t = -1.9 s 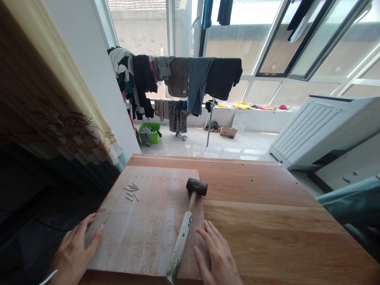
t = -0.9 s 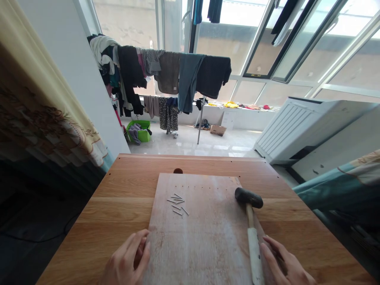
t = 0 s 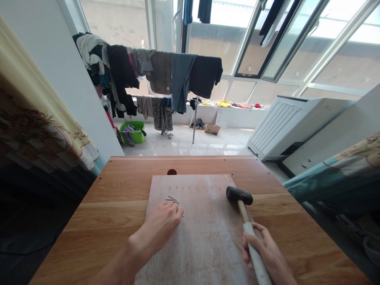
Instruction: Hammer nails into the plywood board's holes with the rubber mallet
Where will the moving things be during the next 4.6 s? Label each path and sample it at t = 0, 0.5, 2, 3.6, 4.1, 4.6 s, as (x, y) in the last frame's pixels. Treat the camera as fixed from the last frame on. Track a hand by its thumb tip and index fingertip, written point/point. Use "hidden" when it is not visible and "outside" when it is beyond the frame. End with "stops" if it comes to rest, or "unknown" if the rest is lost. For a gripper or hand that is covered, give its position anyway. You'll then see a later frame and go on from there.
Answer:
rubber mallet: (246, 220) (230, 220) (212, 224) hidden hidden (216, 229)
left hand: (171, 219)/(177, 221) (163, 223)/(174, 223) (167, 220)/(175, 221) (165, 219)/(168, 211) (166, 218)/(169, 210) (176, 220)/(181, 219)
right hand: (243, 229)/(246, 235) (225, 234)/(225, 225) (214, 241)/(212, 230) unknown

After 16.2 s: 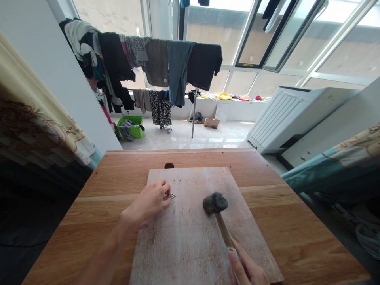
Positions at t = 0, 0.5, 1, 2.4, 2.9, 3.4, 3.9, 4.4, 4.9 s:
metal nail: hidden (172, 192) (200, 203) (199, 207) stops
metal nail: hidden hidden (170, 198) (170, 198) (170, 198) (170, 198) (171, 197) (171, 193) (209, 205)
left hand: (167, 196)/(167, 198) (169, 194)/(168, 196) (198, 205)/(205, 205) (195, 207)/(204, 195) (196, 208)/(204, 194) (162, 193)/(164, 195) (168, 198)/(167, 201) (166, 196)/(170, 196) (206, 205)/(209, 209)

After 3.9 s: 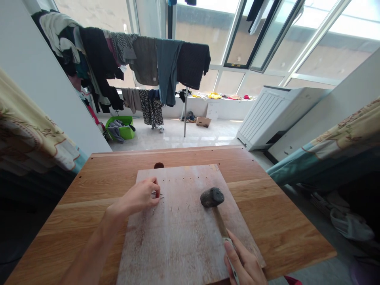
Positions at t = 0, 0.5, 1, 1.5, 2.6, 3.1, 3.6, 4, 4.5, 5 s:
rubber mallet: (221, 224) (221, 225) (221, 224) (221, 224) hidden hidden hidden (232, 215) (234, 217) (234, 217)
metal nail: (160, 197) (160, 193) (197, 202) stops
metal nail: (157, 192) (157, 192) (157, 192) (157, 192) (157, 192) (157, 192) (153, 190) (164, 187) (209, 201) (209, 202)
left hand: (157, 199)/(156, 201) (155, 197)/(159, 196) (194, 203)/(197, 206) (193, 204)/(197, 209) (193, 206)/(197, 210) (191, 202)/(192, 201) (153, 190)/(152, 194) (164, 188)/(166, 190) (204, 201)/(206, 208) (205, 202)/(209, 209)

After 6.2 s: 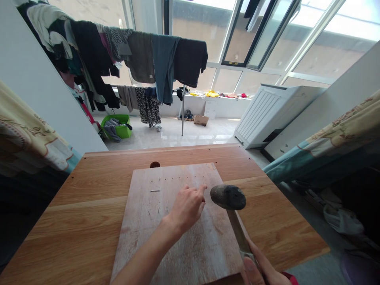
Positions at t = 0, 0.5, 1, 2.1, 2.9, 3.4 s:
metal nail: (155, 191) (155, 191) (155, 191) (148, 190) (213, 198) (212, 199)
left hand: (203, 202)/(208, 188) (203, 202)/(208, 192) (149, 190)/(149, 190) (140, 196)/(149, 193) (211, 199)/(218, 201) (209, 200)/(217, 202)

